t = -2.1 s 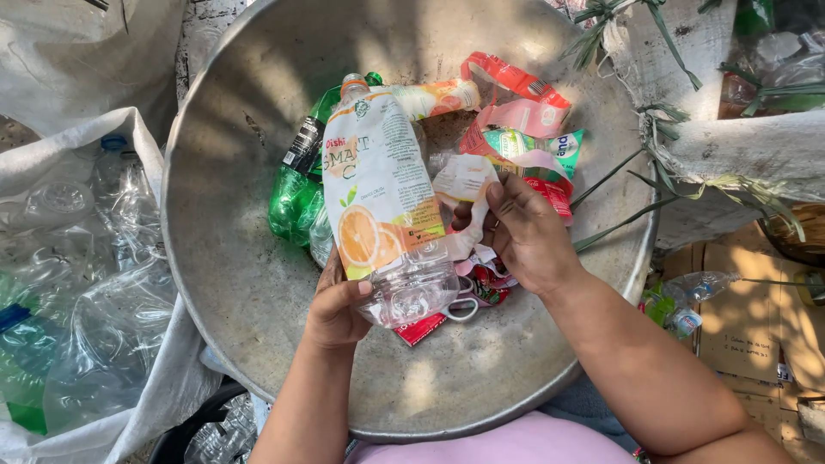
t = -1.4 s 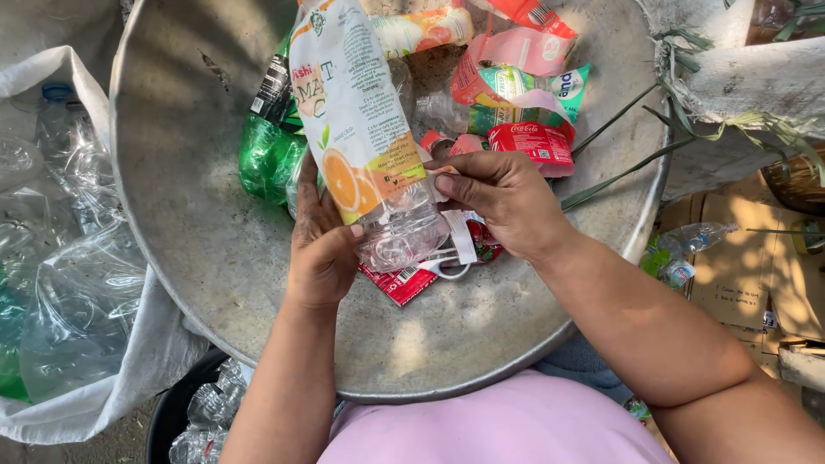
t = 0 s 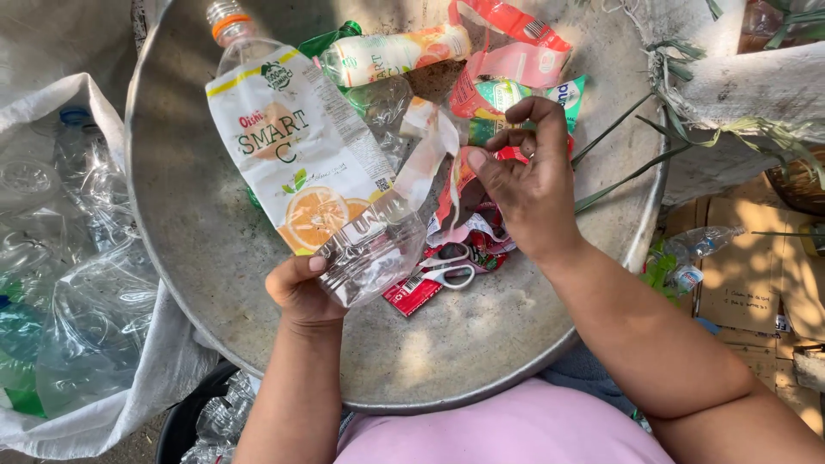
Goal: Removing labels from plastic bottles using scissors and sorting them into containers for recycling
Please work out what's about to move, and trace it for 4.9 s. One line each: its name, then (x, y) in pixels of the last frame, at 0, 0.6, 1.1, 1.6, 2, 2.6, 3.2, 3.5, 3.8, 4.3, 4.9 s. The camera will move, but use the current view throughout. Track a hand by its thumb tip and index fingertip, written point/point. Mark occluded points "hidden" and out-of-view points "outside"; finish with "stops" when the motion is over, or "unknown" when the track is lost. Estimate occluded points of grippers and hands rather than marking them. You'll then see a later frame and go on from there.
clear plastic bottle with orange neck ring: (313, 161) (358, 144) (363, 166) (396, 205) (347, 186) (383, 165) (392, 211) (318, 198) (359, 190) (363, 199) (372, 213)
white and orange Smart C label: (297, 144) (349, 126) (351, 140) (384, 169) (323, 149) (364, 138) (383, 174) (291, 163) (350, 157) (348, 176) (353, 175)
left hand: (318, 269)/(334, 214) (356, 238)/(343, 191) (364, 234)/(341, 172) (391, 288)/(395, 221) (342, 248)/(325, 186) (371, 236)/(326, 183) (376, 299)/(393, 234) (303, 256)/(327, 225) (352, 254)/(360, 225) (416, 270)/(348, 188) (388, 285)/(384, 199)
right hand: (474, 164)/(501, 123) (445, 188)/(442, 176) (445, 195)/(435, 178) (498, 143)/(486, 143) (516, 128)/(483, 137) (451, 192)/(460, 193) (497, 159)/(491, 182) (468, 161)/(454, 161) (416, 213)/(427, 194) (417, 216)/(428, 220) (449, 179)/(441, 168)

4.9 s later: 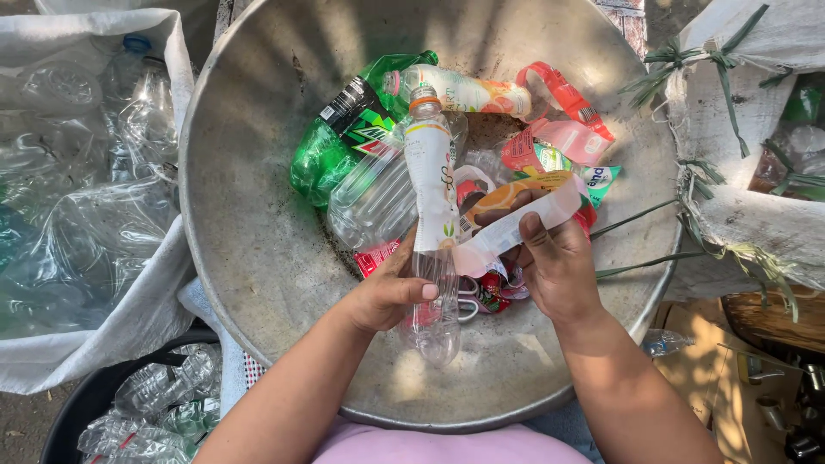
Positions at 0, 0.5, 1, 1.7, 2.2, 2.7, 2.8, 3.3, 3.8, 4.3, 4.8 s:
clear plastic bottle with orange neck ring: (432, 223) (434, 231) (418, 219) (437, 240) (420, 225) (445, 214) (439, 220) (440, 240) (421, 219) (453, 219) (460, 220)
white and orange Smart C label: (432, 183) (431, 189) (410, 185) (436, 196) (411, 178) (436, 184) (433, 190) (440, 200) (421, 169) (456, 174) (462, 182)
left hand: (433, 294)/(441, 214) (433, 292)/(446, 228) (437, 297)/(441, 216) (423, 322)/(446, 255) (398, 291)/(425, 244) (422, 231)/(384, 183) (453, 263)/(387, 184) (451, 303)/(409, 197) (379, 261)/(444, 225) (413, 250)/(424, 213) (428, 242)/(413, 205)
right hand: (532, 214)/(516, 202) (483, 237)/(480, 240) (448, 284)/(459, 258) (489, 237)/(478, 233) (481, 244)/(488, 200) (501, 225)/(507, 215) (493, 235)/(497, 224) (494, 238)/(497, 227) (531, 212)/(528, 200) (476, 237)/(480, 223) (522, 215)/(531, 221)

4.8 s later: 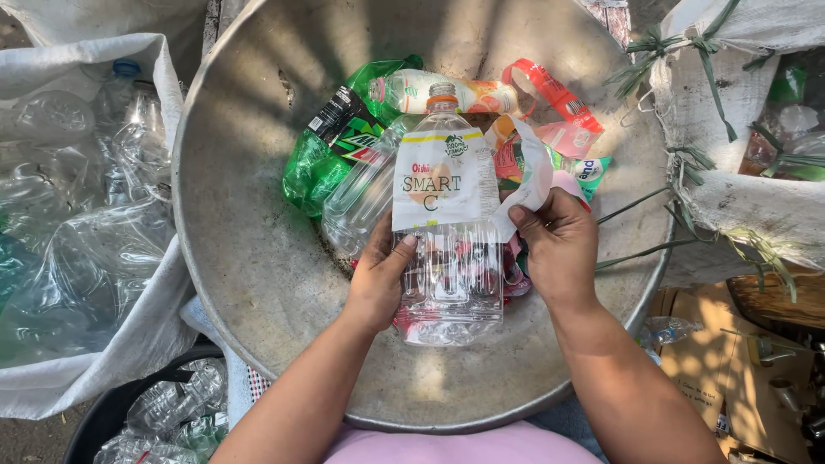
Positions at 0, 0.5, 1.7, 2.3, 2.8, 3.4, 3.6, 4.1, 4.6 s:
clear plastic bottle with orange neck ring: (446, 219) (448, 223) (435, 243) (440, 247) (345, 186) (340, 180) (347, 182) (371, 186) (392, 188)
white and orange Smart C label: (445, 180) (448, 182) (435, 195) (443, 195) (310, 151) (311, 146) (321, 149) (360, 154) (383, 159)
white-handled scissors: (461, 303) (461, 303) (461, 303) (461, 303) (439, 303) (466, 314) (459, 250) (412, 259) (420, 250)
left hand: (415, 242)/(399, 206) (409, 239)/(398, 207) (460, 306)/(412, 203) (451, 307)/(428, 203) (334, 202)/(323, 199) (332, 197)/(322, 191) (338, 201)/(330, 194) (365, 206)/(355, 190) (378, 215)/(374, 195)
right hand: (507, 210)/(516, 216) (515, 204)/(524, 209) (474, 244)/(477, 229) (491, 226)/(487, 212) (463, 292)/(459, 293) (496, 323)/(490, 312) (459, 303)/(451, 285) (428, 289)/(431, 297) (429, 275)/(436, 285)

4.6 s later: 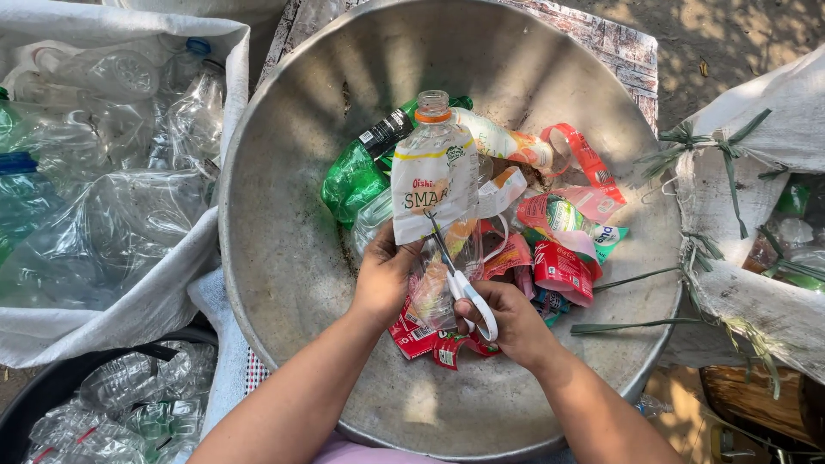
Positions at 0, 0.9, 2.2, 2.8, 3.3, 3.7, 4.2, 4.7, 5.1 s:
clear plastic bottle with orange neck ring: (437, 213) (433, 211) (448, 215) (456, 221) (457, 227) (453, 229) (457, 227) (454, 225) (463, 237)
white and orange Smart C label: (434, 184) (428, 184) (446, 190) (454, 199) (457, 204) (453, 206) (454, 204) (453, 204) (463, 214)
white-handled scissors: (455, 277) (451, 275) (461, 272) (464, 269) (467, 266) (463, 268) (465, 267) (461, 266) (470, 261)
left hand: (420, 236)/(417, 216) (418, 237)/(414, 217) (431, 249)/(432, 225) (433, 259)/(435, 225) (440, 254)/(441, 233) (438, 256)/(440, 234) (439, 253)/(440, 233) (439, 247)/(432, 225) (447, 259)/(443, 236)
right hand: (457, 303)/(461, 313) (452, 302)/(456, 311) (463, 305)/(458, 304) (471, 300)/(464, 308) (471, 295)/(463, 309) (465, 298)/(458, 311) (466, 297)/(462, 308) (459, 295)/(457, 309) (467, 288)/(464, 304)

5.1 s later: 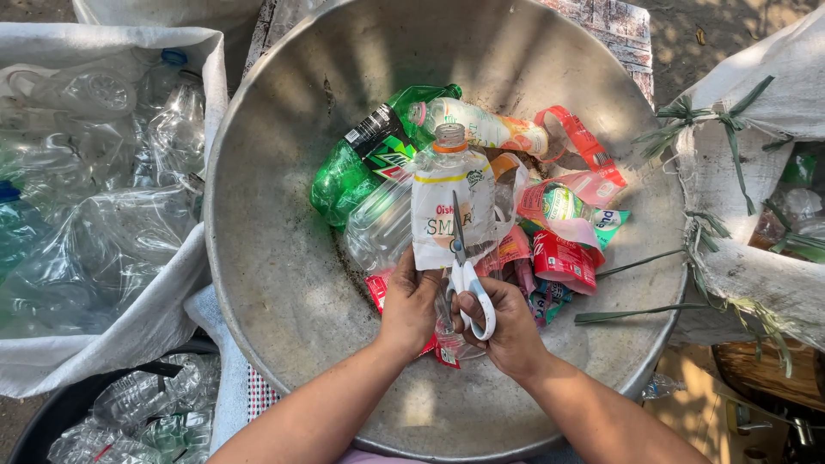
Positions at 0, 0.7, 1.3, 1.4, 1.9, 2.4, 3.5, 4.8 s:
clear plastic bottle with orange neck ring: (454, 238) (458, 243) (465, 246) (467, 249) (458, 241) (472, 249) (492, 241) hidden
white and orange Smart C label: (452, 215) (457, 220) (463, 223) (465, 227) (416, 199) (436, 204) (430, 236) (430, 236)
white-handled scissors: (462, 264) (464, 265) (471, 259) (475, 258) (580, 234) (595, 239) (586, 247) (508, 281)
left hand: (438, 262)/(434, 238) (435, 262)/(437, 249) (444, 269)/(443, 249) (447, 272)/(445, 249) (430, 261)/(400, 217) (434, 253)/(410, 217) (450, 289)/(423, 227) (148, 453)/(101, 382)
right hand: (460, 292)/(458, 308) (462, 292)/(460, 308) (469, 285)/(465, 304) (472, 283)/(466, 301) (551, 270)/(535, 252) (516, 254)/(572, 223) (531, 244)/(583, 231) (469, 345)/(443, 249)

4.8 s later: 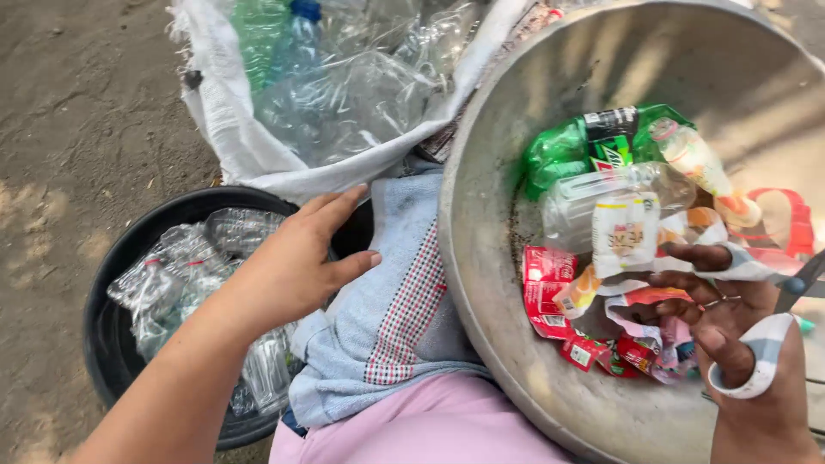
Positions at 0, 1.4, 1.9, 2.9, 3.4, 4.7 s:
white-handled scissors: (777, 299) (737, 350) (570, 226) (723, 323) (784, 362) (706, 318)
large clear plastic bottle: (593, 206) (612, 192) (428, 186) hidden hidden hidden
green Mountain Dew bottle: (603, 146) (603, 146) (603, 146) (603, 146) (603, 146) (639, 184)
left hand: (374, 260)/(364, 188) (557, 250)/(547, 187) (389, 308)/(353, 195) (282, 425)/(275, 304) (589, 264)/(628, 205) (594, 215)/(584, 208)
right hand: (701, 331)/(691, 249) (680, 362)/(692, 319) (512, 283)/(521, 217) unknown

